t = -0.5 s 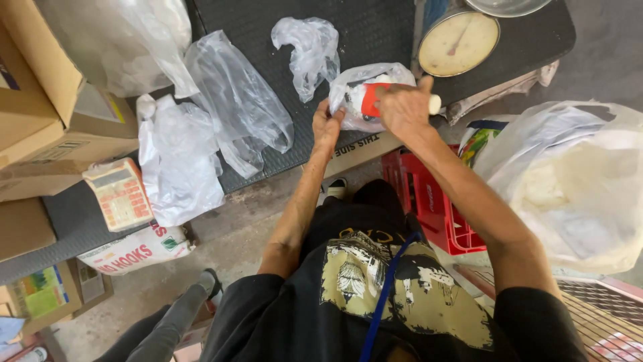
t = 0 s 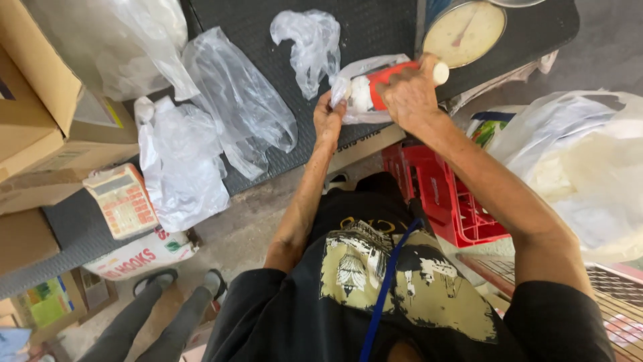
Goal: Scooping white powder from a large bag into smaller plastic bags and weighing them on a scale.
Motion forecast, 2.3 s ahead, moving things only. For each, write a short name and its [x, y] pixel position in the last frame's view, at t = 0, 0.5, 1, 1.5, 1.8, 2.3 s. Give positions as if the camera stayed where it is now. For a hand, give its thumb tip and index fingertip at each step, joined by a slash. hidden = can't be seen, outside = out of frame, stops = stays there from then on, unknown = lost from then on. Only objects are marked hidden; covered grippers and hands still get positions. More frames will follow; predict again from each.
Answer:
red plastic scoop: [390, 84] [384, 93] [399, 107] [541, 156] [552, 207] [526, 172]
small clear bag with white powder: [362, 90] [362, 91] [367, 91] [368, 87] [360, 85] [381, 80]
left hand: [342, 104]/[337, 94] [345, 102]/[342, 93] [342, 101]/[339, 93] [341, 96]/[340, 89] [339, 95]/[337, 86] [404, 103]/[385, 69]
right hand: [388, 94]/[388, 95] [388, 114]/[385, 112] [412, 122]/[418, 118] [567, 207]/[572, 215] [565, 245]/[575, 243] [527, 187]/[547, 175]

